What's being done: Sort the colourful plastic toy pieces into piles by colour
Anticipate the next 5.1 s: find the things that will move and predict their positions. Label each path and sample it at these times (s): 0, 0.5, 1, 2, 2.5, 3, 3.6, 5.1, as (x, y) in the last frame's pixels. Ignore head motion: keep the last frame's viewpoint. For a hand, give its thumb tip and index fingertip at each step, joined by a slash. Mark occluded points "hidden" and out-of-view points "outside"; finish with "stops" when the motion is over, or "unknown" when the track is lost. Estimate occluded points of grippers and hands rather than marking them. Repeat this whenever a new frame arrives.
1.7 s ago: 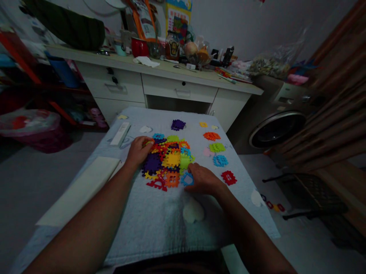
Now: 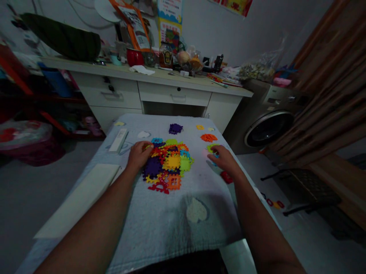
lime green gear: (185, 164) (186, 164) (197, 154) (213, 146) (218, 147) (218, 147) hidden hidden
lime green gear: hidden hidden (185, 162) (185, 162) (186, 161) (191, 157) (209, 148) (208, 148)
blue square tile: (185, 155) (185, 155) (185, 155) (185, 155) (185, 155) (185, 155) (185, 155) (226, 153)
right hand: (209, 156)/(210, 151) (187, 172)/(187, 160) (196, 158)/(200, 150) (206, 147)/(207, 147) (187, 167)/(186, 158) (197, 156)/(197, 154) (215, 148)/(213, 146) (224, 155)/(227, 150)

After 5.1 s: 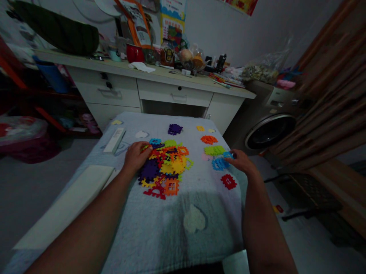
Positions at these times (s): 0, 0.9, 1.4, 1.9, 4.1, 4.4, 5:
yellow gear: (178, 166) (178, 166) (181, 170) (188, 159) (200, 127) stops
orange square frame tile: (182, 151) (182, 151) (182, 151) (182, 151) (182, 151) (183, 150) (191, 140)
right hand: (225, 159)/(227, 153) (194, 165)/(195, 158) (183, 177)/(179, 162) (193, 160)/(190, 159) (203, 129)/(201, 128) (189, 153)/(184, 146) (192, 143)/(191, 146)

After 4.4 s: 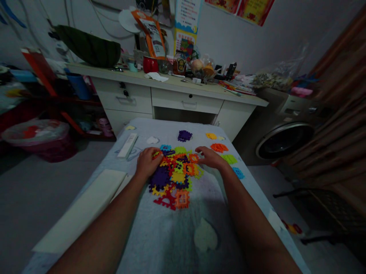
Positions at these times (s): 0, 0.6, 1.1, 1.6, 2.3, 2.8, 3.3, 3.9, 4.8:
orange square frame tile: (194, 158) (202, 148) (214, 142) (215, 146) (220, 148) (220, 148) hidden hidden hidden
orange gear: (190, 170) (190, 170) (190, 170) (190, 170) (194, 171) (197, 169) (220, 145) (215, 147) (215, 147)
yellow toothed piece: (196, 170) (196, 170) (196, 170) (196, 170) (196, 170) (196, 170) (196, 170) (196, 170) (198, 160)
right hand: (199, 161)/(194, 153) (202, 151)/(201, 153) (217, 142)/(214, 147) (219, 147)/(216, 145) (194, 178)/(194, 167) (197, 174)/(196, 164) (218, 146)/(220, 142) (213, 149)/(208, 146) (202, 161)/(200, 155)

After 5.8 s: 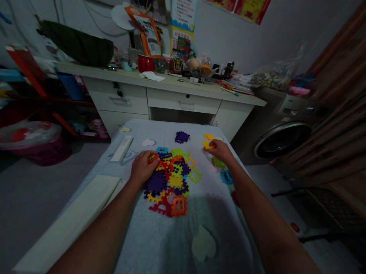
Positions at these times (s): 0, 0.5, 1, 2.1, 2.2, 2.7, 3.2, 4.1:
yellow toothed piece: (208, 145) (212, 137) hidden (213, 139) stops
lime green square frame tile: (195, 176) (195, 176) (195, 176) (204, 171) (212, 165) (216, 161) (213, 162) (216, 163)
right hand: (209, 150)/(209, 147) (216, 139)/(217, 140) unknown

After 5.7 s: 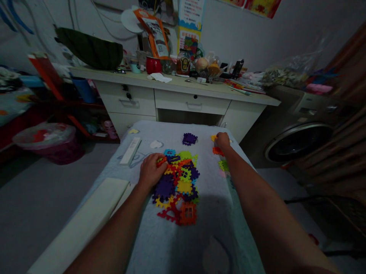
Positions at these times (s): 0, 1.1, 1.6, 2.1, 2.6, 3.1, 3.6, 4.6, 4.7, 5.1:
lime green toothed tile: (193, 160) (201, 164) (241, 159) (241, 164) (242, 166) (242, 167) (242, 167) hidden hidden hidden
orange toothed tile: (185, 163) (185, 163) (185, 163) (185, 163) (185, 163) (185, 163) (185, 167) (221, 150) (224, 148) (230, 152)

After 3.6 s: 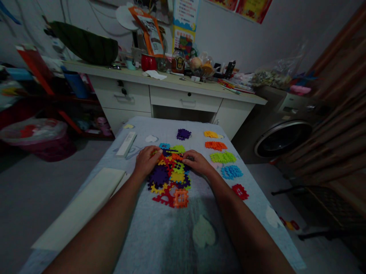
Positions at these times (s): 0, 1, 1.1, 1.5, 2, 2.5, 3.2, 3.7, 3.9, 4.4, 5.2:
orange toothed tile: (178, 158) (212, 144) (215, 141) (220, 146) (221, 146) (221, 146) (221, 146) (221, 146) (221, 146) (221, 146) hidden
lime green toothed piece: (179, 149) (179, 149) (179, 149) (179, 149) (179, 149) (179, 149) (179, 151) (180, 151) (182, 150) (186, 153) (218, 155)
right hand: (184, 162)/(183, 161) (218, 143)/(217, 143) (221, 142)/(220, 142) (225, 145)/(224, 143) (191, 149)/(186, 147) (186, 154)/(180, 145) (185, 155)/(181, 149) (184, 156)/(180, 148) (183, 157)/(183, 148) (189, 154)/(186, 150) (220, 155)/(214, 152)

